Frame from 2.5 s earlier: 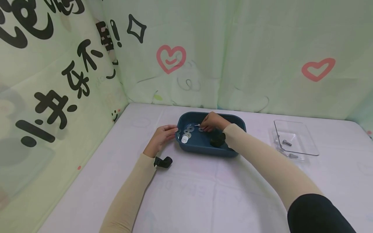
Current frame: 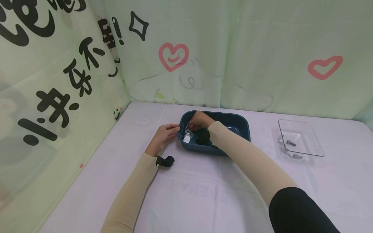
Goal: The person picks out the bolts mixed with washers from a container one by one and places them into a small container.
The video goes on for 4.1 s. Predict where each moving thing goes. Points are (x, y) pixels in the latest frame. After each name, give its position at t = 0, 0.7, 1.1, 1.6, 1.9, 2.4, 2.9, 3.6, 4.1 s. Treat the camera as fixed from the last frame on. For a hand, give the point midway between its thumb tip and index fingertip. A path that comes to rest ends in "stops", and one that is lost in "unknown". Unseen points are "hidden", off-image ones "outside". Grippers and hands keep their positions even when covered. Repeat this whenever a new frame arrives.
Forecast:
small silver bolt: (187, 127) (187, 126) hidden hidden hidden hidden (190, 126) (199, 124) (211, 125)
right hand: (194, 126) (194, 126) (192, 127) (190, 127) (190, 127) (190, 124) (194, 122) (205, 123) (216, 123)

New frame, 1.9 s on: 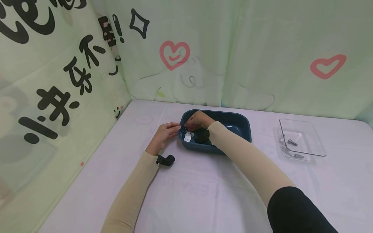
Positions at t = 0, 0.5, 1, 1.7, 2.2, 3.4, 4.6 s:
small silver bolt: hidden hidden (191, 125) (200, 123) (212, 124) (280, 120) (311, 130)
right hand: (191, 126) (191, 123) (195, 121) (205, 122) (217, 123) (282, 120) (309, 127)

